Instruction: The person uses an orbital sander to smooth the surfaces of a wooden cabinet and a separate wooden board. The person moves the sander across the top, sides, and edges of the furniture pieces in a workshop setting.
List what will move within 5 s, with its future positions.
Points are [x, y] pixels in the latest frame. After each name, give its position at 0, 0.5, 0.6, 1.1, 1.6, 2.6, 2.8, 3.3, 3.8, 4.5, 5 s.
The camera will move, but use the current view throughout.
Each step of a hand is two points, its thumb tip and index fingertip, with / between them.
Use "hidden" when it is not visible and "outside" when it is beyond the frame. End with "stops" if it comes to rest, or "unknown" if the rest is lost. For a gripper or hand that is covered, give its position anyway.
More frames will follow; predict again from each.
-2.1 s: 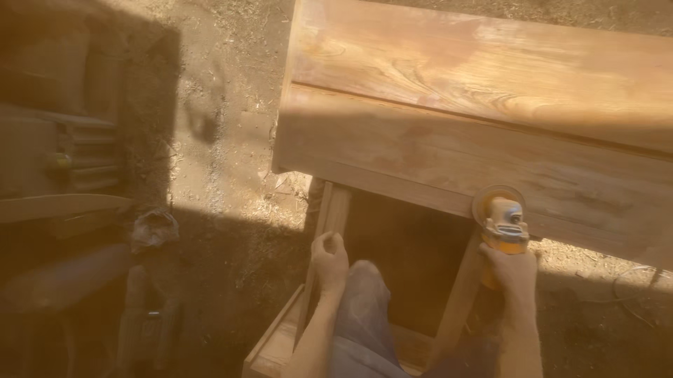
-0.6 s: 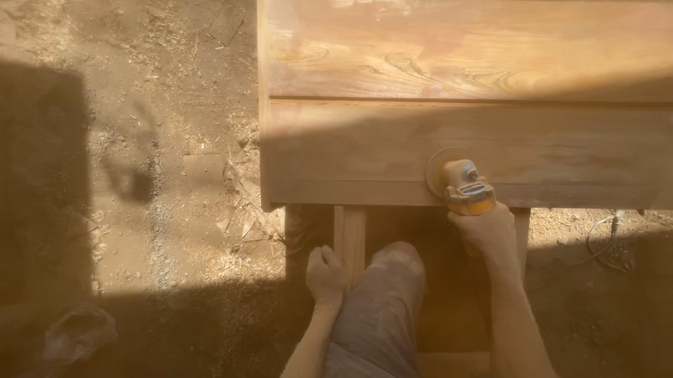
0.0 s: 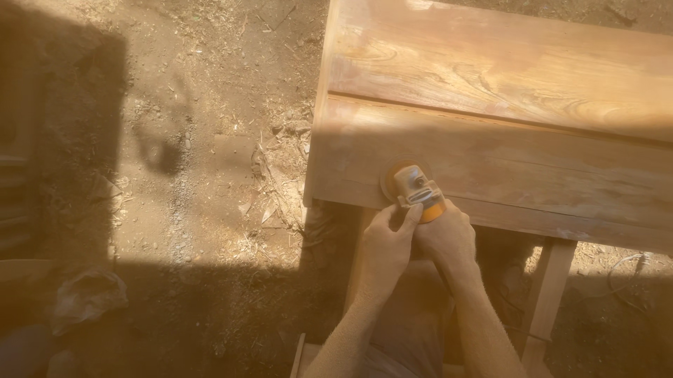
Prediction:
orange handheld disc sander: [419, 195] [378, 191] [369, 194] [371, 194] [365, 206] [363, 214] [363, 216] [371, 209] [364, 206] stops
left hand: [417, 206]/[406, 206] [381, 200]/[377, 211] [371, 202]/[369, 209] [370, 205]/[368, 212] [367, 215]/[364, 223] [363, 225]/[364, 231] [364, 225]/[366, 236] [371, 220]/[369, 233] [363, 217]/[364, 221] stops
right hand: [402, 209]/[424, 217] [374, 208]/[394, 208] [364, 210]/[387, 209] [365, 212]/[383, 211] [362, 222]/[378, 220] [366, 230]/[377, 217] [370, 231]/[380, 223] [370, 227]/[386, 227] [363, 224]/[383, 221] [351, 220]/[377, 212] [356, 222]/[379, 220]

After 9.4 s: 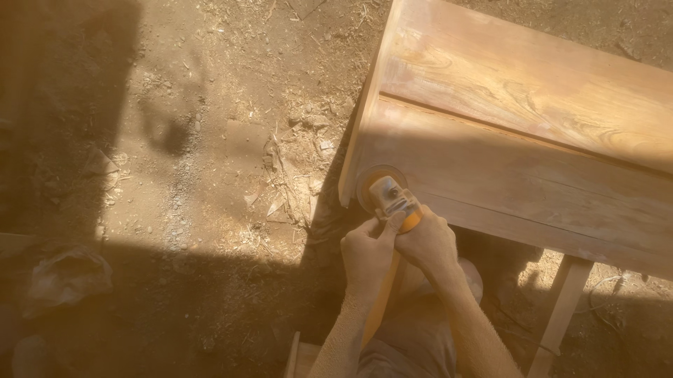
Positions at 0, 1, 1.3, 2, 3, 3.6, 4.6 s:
orange handheld disc sander: [395, 204] [397, 194] [409, 200] [400, 205] [399, 197] [401, 191] [406, 173]
left hand: [403, 215]/[397, 219] [404, 204]/[398, 210] [394, 235]/[396, 229] [414, 288]/[404, 265] [408, 276]/[395, 257] [411, 273]/[397, 253] [422, 256]/[408, 234]
right hand: [384, 220]/[405, 223] [390, 210]/[405, 214] [394, 225]/[404, 223] [375, 224]/[394, 212] [374, 219]/[390, 211] [376, 213]/[391, 208] [383, 201]/[400, 193]

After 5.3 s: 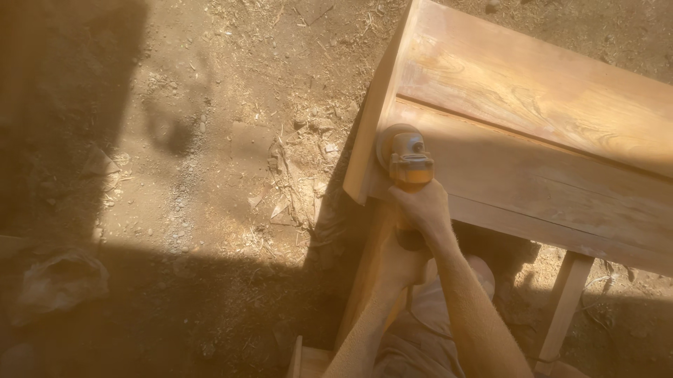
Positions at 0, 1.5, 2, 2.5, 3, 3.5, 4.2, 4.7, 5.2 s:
orange handheld disc sander: [410, 164] [406, 172] [436, 184] [440, 194] [418, 194] [422, 194] [499, 230] [484, 213] [434, 195]
left hand: [438, 238]/[421, 219] [461, 244]/[447, 223] [447, 211]/[416, 199] [455, 209]/[436, 222] [436, 209]/[423, 217] [437, 210]/[423, 213] [517, 249]/[494, 265] [499, 232]/[479, 253] [449, 211]/[433, 227]
right hand: [394, 189]/[405, 184] [392, 190]/[408, 193] [430, 202]/[428, 204] [423, 205]/[426, 202] [409, 206]/[418, 206] [412, 210]/[421, 211] [484, 235]/[484, 253] [468, 219]/[470, 240] [427, 213]/[437, 219]

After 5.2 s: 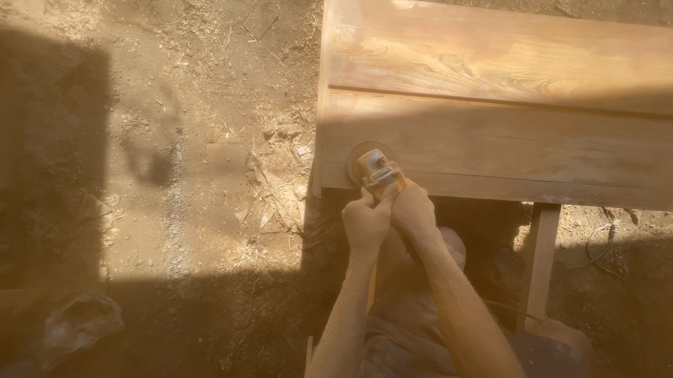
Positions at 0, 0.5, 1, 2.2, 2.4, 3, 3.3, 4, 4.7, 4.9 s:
orange handheld disc sander: [381, 174] [413, 178] [434, 183] [465, 184] [469, 184] [478, 183] [481, 185] [487, 185] [494, 186] [496, 185]
left hand: [394, 187]/[387, 205] [425, 191]/[421, 207] [447, 197]/[440, 211] [479, 199]/[466, 221] [483, 198]/[472, 218] [491, 199]/[476, 221] [494, 200]/[477, 223] [503, 200]/[485, 221] [509, 201]/[490, 225] [510, 200]/[491, 224]
right hand: [378, 193]/[392, 197] [407, 197]/[421, 201] [415, 193]/[438, 208] [453, 198]/[470, 207] [455, 197]/[472, 208] [463, 198]/[479, 207] [464, 197]/[481, 208] [474, 196]/[487, 209] [479, 195]/[492, 209] [483, 194]/[495, 208]

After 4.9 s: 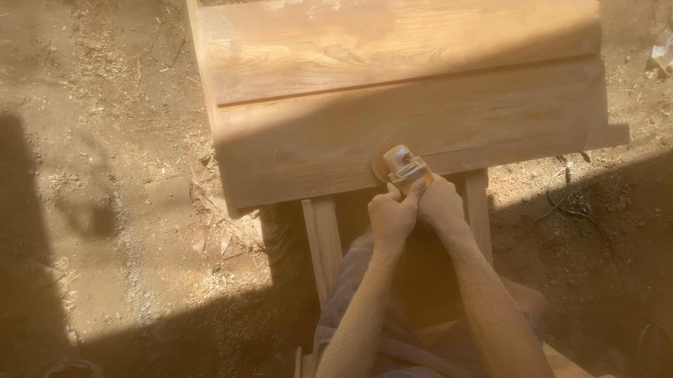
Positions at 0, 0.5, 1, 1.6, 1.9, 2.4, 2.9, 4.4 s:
orange handheld disc sander: [407, 169] [414, 168] [425, 169] [433, 166] [442, 165] [454, 166] [468, 166] [545, 158]
left hand: [421, 181]/[412, 209] [429, 180]/[417, 210] [439, 182]/[427, 210] [448, 180]/[435, 210] [457, 178]/[442, 208] [471, 178]/[452, 208] [487, 179]/[468, 208] [570, 169]/[536, 179]
right hand: [398, 181]/[418, 190] [403, 181]/[423, 192] [410, 183]/[432, 195] [417, 178]/[438, 195] [425, 176]/[446, 197] [436, 177]/[457, 196] [455, 177]/[472, 191] [529, 163]/[527, 176]

